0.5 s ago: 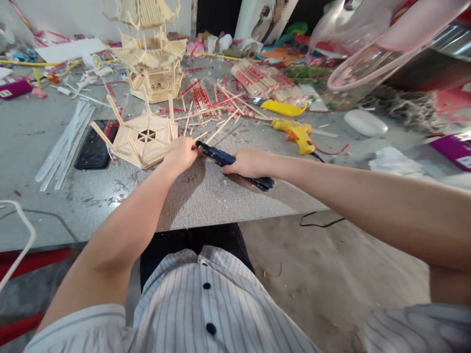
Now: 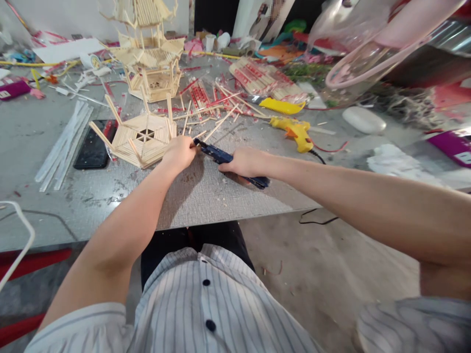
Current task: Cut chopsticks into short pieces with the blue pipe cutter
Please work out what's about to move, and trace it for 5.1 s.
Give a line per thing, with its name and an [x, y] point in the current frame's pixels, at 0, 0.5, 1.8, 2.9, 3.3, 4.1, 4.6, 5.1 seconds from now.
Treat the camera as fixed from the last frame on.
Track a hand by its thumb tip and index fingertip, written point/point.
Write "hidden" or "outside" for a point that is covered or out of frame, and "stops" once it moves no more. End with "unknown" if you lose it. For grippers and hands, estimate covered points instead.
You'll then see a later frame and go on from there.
long wooden chopstick: [219, 125] [219, 125] [210, 125] [211, 123] [211, 122] [210, 126] [210, 126] [213, 121]
right hand: [218, 168]/[237, 179] [218, 167]/[237, 179] [216, 139]/[230, 167] [217, 138]/[232, 168] [217, 139]/[232, 168] [215, 138]/[227, 162] [215, 138]/[229, 166] [216, 138]/[230, 166]

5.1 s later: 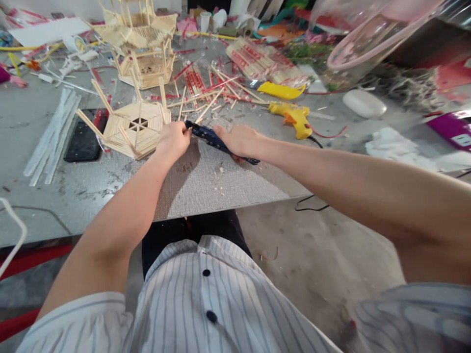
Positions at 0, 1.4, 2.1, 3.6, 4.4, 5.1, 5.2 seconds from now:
blue pipe cutter: [215, 140] [213, 118] [214, 118] [214, 117] [215, 118] [213, 123] [216, 132]
long wooden chopstick: [208, 108] [224, 40] [227, 38] [250, 44] [256, 41] [220, 64] [217, 93]
left hand: [190, 133]/[188, 139] [187, 129]/[188, 120] [192, 114]/[191, 119] [193, 112]/[196, 124] [196, 114]/[200, 126] [191, 120]/[193, 132] [193, 126]/[193, 137]
right hand: [212, 125]/[226, 155] [216, 130]/[223, 122] [217, 132]/[222, 117] [221, 134]/[218, 112] [222, 133]/[219, 115] [212, 138]/[225, 141] [207, 136]/[228, 149]

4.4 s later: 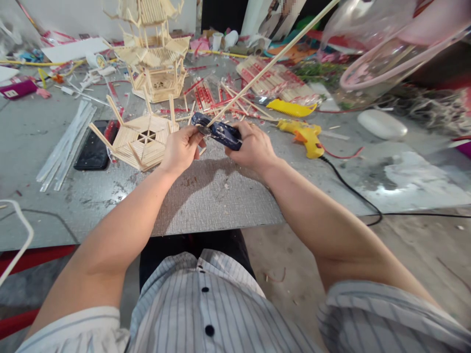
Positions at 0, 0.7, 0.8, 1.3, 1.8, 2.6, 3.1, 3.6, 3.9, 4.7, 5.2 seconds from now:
blue pipe cutter: [222, 133] [221, 139] [223, 148] [224, 154] [237, 140] [238, 99] [243, 100] [241, 102] [238, 103] [227, 70] [187, 98]
long wooden chopstick: [266, 67] [230, 85] [226, 112] [223, 127] [223, 127] hidden hidden hidden hidden hidden hidden
short chopstick piece: hidden hidden hidden hidden [202, 138] [204, 137] [210, 138] [213, 143] [212, 144] [214, 150] [213, 153]
left hand: [203, 131]/[207, 142] [199, 135]/[200, 146] [201, 141]/[199, 151] [202, 147]/[199, 152] [199, 148]/[195, 150] [202, 144]/[200, 148] [209, 140]/[206, 148] [217, 142]/[211, 156] [216, 146]/[210, 158] [213, 155]/[208, 161] [213, 156]/[208, 162]
right hand: [229, 149]/[227, 131] [219, 154]/[232, 157] [214, 152]/[234, 165] [212, 141]/[228, 162] [244, 121]/[236, 159] [222, 127]/[228, 128] [215, 138]/[219, 133] [216, 140]/[221, 136] [216, 141]/[220, 137] [219, 106]/[223, 101] [196, 117]/[196, 111]

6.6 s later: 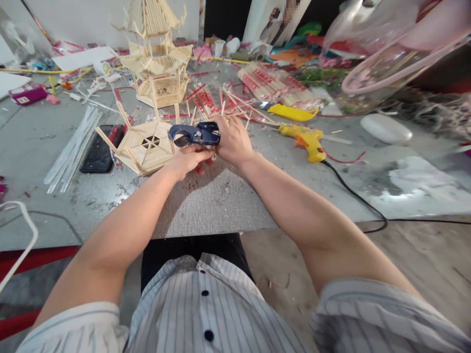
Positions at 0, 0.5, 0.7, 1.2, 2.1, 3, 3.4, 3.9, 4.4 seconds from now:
blue pipe cutter: [200, 135] [197, 139] [197, 140] [220, 109] [211, 127] [207, 130] [233, 96] [226, 104] [232, 98]
long wooden chopstick: [222, 110] [219, 109] [217, 109] [207, 107] [193, 98] [201, 98] [202, 98] [201, 100] [201, 89]
left hand: [215, 152]/[214, 156] [215, 157]/[213, 161] [215, 158]/[214, 162] [213, 148]/[211, 153] [209, 140]/[205, 147] [210, 142]/[207, 147] [212, 143]/[208, 149] [213, 147]/[212, 151] [212, 143]/[213, 147]
right hand: [213, 141]/[208, 126] [212, 143]/[206, 125] [211, 141]/[205, 126] [220, 127]/[218, 113] [207, 154]/[208, 128] [205, 152]/[208, 130] [209, 134]/[215, 130] [202, 142]/[210, 137] [202, 137]/[212, 136]

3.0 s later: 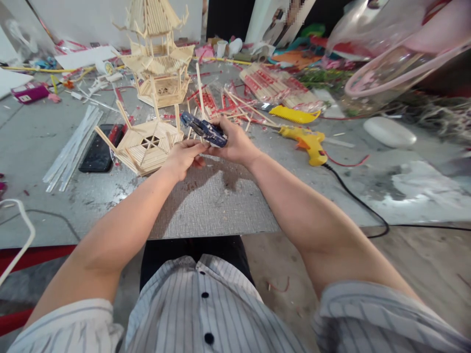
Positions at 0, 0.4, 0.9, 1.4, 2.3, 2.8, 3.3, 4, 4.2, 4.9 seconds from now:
blue pipe cutter: [207, 130] [233, 97] [226, 105] [232, 98] [222, 109] [211, 123] [209, 126] [208, 127] [211, 120] [230, 99]
long wooden chopstick: [201, 98] [202, 98] [200, 101] [201, 89] [196, 103] [194, 94] [191, 100] [190, 99] [193, 104] [204, 93]
right hand: [204, 153]/[207, 131] [208, 135]/[214, 131] [200, 143]/[209, 138] [200, 138]/[211, 137] [206, 149]/[210, 133] [201, 155]/[205, 134] [204, 153]/[203, 135] [203, 148]/[204, 134] [206, 152]/[208, 140] [203, 141]/[211, 138]

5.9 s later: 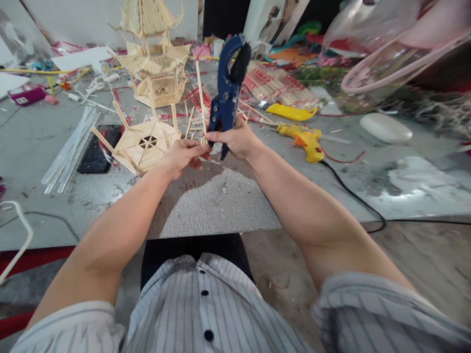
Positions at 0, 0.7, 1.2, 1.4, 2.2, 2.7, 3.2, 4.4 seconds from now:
long wooden chopstick: [201, 98] [202, 89] [205, 92] [202, 92] [207, 92] [209, 89] [207, 88] [216, 85]

